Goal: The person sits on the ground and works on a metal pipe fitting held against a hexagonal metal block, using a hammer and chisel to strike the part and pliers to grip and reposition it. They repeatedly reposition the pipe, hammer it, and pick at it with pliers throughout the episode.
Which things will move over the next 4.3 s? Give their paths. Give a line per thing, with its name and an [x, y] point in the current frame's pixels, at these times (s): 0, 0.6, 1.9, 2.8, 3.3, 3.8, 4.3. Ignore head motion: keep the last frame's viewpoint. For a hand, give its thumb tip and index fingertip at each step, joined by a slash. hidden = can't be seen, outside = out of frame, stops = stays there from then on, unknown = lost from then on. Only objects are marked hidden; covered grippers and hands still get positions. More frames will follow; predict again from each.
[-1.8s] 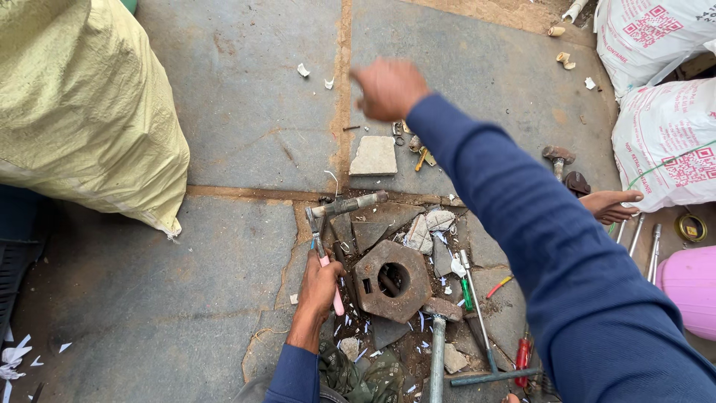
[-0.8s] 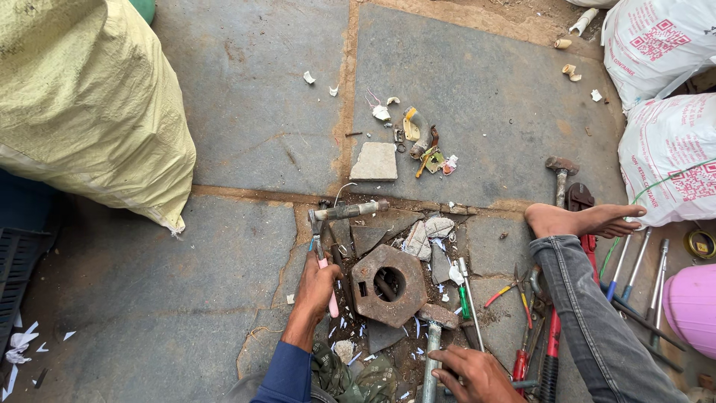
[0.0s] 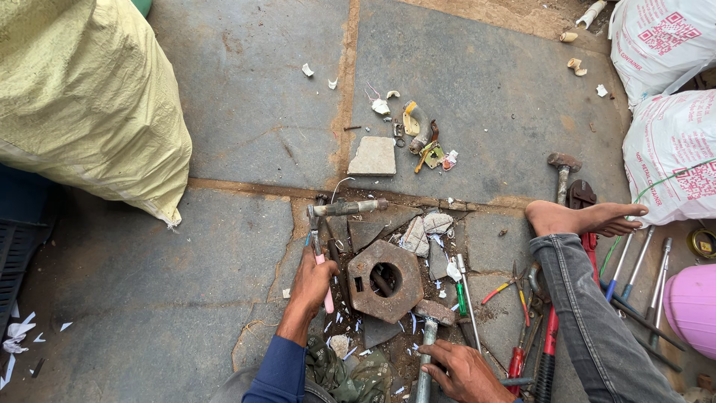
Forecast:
left hand: [335, 271]/[314, 250] [335, 271]/[317, 253] [331, 270]/[322, 254] [335, 269]/[323, 256] [336, 268]/[329, 254] stops
right hand: [425, 369]/[420, 351] [421, 373]/[419, 352] [449, 193]/[426, 181] outside unknown

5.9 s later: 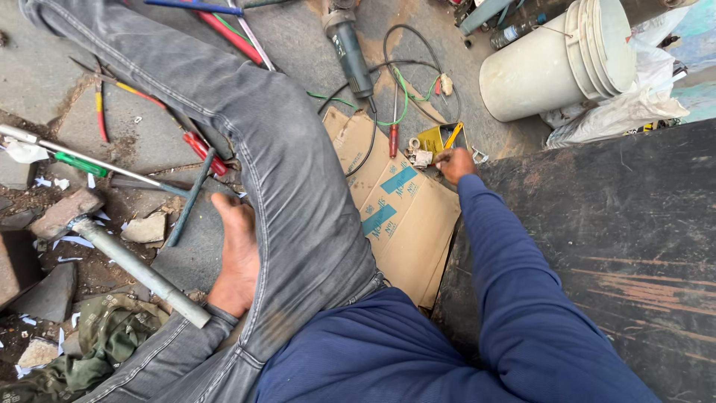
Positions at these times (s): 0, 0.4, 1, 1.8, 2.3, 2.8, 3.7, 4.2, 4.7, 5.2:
hammer with long steel pipe handle: [125, 260] [125, 260] [125, 260] [125, 260] [125, 260] [85, 253] outside [72, 251] [141, 242] [93, 273]
right hand: [436, 163]/[434, 156] [449, 112]/[442, 99] outside outside [135, 266]/[156, 235] [77, 274]/[82, 255] outside [69, 250]/[99, 256] [132, 253]/[157, 250] outside

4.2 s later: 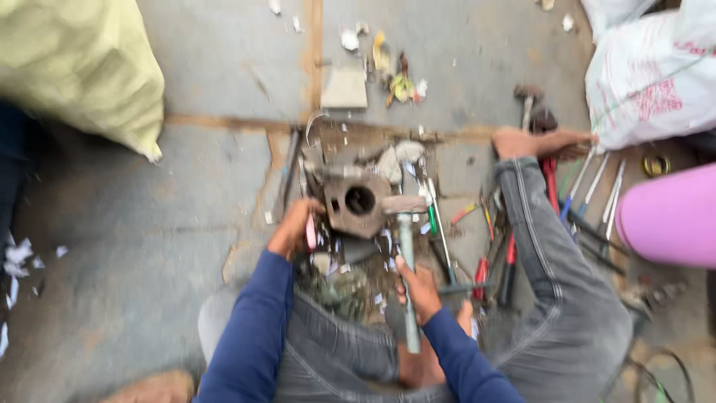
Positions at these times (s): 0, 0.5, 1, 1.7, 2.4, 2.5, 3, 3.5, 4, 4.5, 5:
grey metal pipe fitting: [341, 171] [351, 165] [370, 176] [361, 176] [361, 179] [362, 180] [343, 177] [340, 180] [329, 188] stops
pliers with pink and red handles: [309, 208] [315, 204] [323, 210] [321, 215] [319, 216] [320, 216] [306, 220] [309, 225] [306, 235] [312, 235] [314, 237]
hammer with long steel pipe handle: [407, 265] [410, 289] [409, 286] [409, 286] [409, 286] [409, 286] [409, 286] [412, 290] [418, 295] [417, 187] [401, 203]
left hand: [329, 208]/[333, 212] [327, 210]/[325, 205] [331, 220]/[334, 209] [327, 229]/[334, 216] [325, 227]/[329, 215] [325, 229]/[329, 218] [314, 228]/[302, 215] [321, 226]/[315, 226] [320, 233]/[320, 239] [323, 231]/[313, 233] [326, 229]/[316, 234]
right hand: [399, 261]/[398, 275] [392, 285]/[399, 298] [384, 204]/[394, 174] [372, 188]/[373, 172] [363, 186]/[371, 177] [367, 183]/[370, 181] [359, 172]/[368, 162] [398, 291]/[422, 282] [399, 282]/[403, 286] [422, 220]/[411, 216] [405, 214]/[406, 227]

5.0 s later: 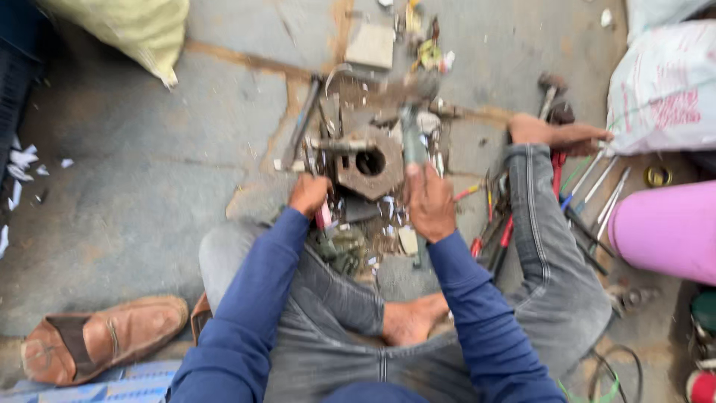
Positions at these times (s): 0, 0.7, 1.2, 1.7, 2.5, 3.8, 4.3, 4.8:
grey metal pipe fitting: [343, 144] [340, 138] [351, 128] [378, 145] [374, 144] [349, 143] [342, 147] [339, 151]
pliers with pink and red handles: [317, 187] [313, 179] [311, 173] [318, 172] [318, 169] [318, 181] [315, 186] [319, 195]
hammer with long steel pipe handle: [414, 157] [407, 220] [396, 241] [393, 235] [393, 235] [393, 235] [406, 245] [434, 192]
left hand: [330, 181]/[319, 185] [327, 177]/[319, 187] [323, 177]/[315, 168] [325, 184]/[328, 176] [324, 181]/[332, 169] [327, 185]/[322, 184] [326, 187]/[319, 185] [330, 195]/[324, 193]
right hand: [413, 171]/[411, 186] [404, 214]/[399, 229] [387, 225]/[384, 242] [401, 171]/[422, 143] [388, 159]/[393, 147] [407, 211]/[419, 212] [388, 231]/[389, 240] [405, 205]/[416, 194]

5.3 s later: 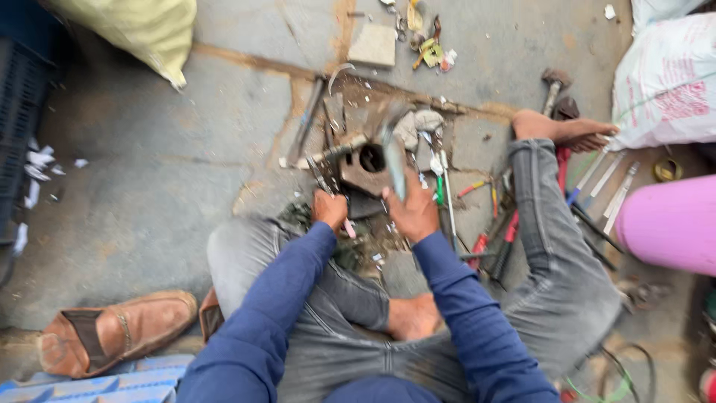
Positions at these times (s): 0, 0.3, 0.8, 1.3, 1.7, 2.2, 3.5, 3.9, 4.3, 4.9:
grey metal pipe fitting: [337, 151] [342, 149] [338, 149] [338, 152] [342, 148] [354, 129] [399, 159] [392, 163] [396, 164] [401, 171]
pliers with pink and red handles: [330, 196] [331, 196] [330, 195] [334, 196] [333, 194] [330, 187] [348, 187] [350, 191] [347, 193] [351, 200]
hammer with long steel pipe handle: [396, 168] [475, 88] [436, 114] [388, 171] [422, 124] [409, 258] [398, 256] stops
left hand: [336, 192]/[325, 192] [339, 192]/[327, 193] [341, 180]/[329, 181] [340, 187]/[332, 191] [340, 190]/[327, 191] [344, 184]/[340, 180] [350, 205]/[364, 186] [352, 208]/[368, 186] [354, 207]/[362, 191] [354, 213]/[365, 202]
right hand: [382, 186]/[396, 173] [445, 142]/[453, 118] [432, 154]/[438, 136] [388, 191]/[405, 188] [398, 148]/[414, 136] [397, 245]/[401, 260] [421, 175]/[429, 161] [415, 172]/[416, 176] [416, 171]/[421, 165] [415, 182]/[430, 181]

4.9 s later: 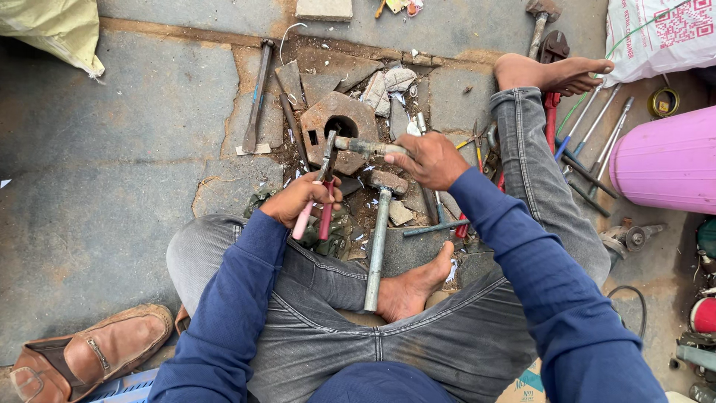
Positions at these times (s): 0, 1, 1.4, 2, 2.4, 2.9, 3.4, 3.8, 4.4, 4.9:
grey metal pipe fitting: [370, 147] [316, 119] [315, 119] [317, 117] [324, 126] [321, 126] [313, 105] [295, 53] [301, 70] [301, 72]
pliers with pink and red handles: [321, 184] [291, 170] [295, 168] [296, 165] [301, 166] [301, 165] [290, 155] [257, 118] stops
hammer with long steel pipe handle: [379, 237] [379, 237] [378, 237] [417, 93] [372, 133] [367, 165] [393, 222] [391, 218] [391, 200] [391, 200]
left hand: [326, 199]/[337, 183] [306, 174]/[299, 161] [309, 171]/[298, 160] [309, 170]/[289, 153] [312, 164]/[297, 152] [310, 160]/[292, 153] [304, 159]/[298, 145] [269, 131]/[268, 109] [268, 132]/[271, 106] [273, 133]/[275, 107]
right hand: [386, 159]/[404, 154] [373, 138]/[388, 122] [368, 225]/[372, 229] [404, 139]/[406, 126] [372, 140]/[378, 152] [361, 159]/[365, 165] [379, 212]/[383, 219] [378, 217]/[403, 218] [369, 147]/[378, 151] [367, 150]/[377, 155]

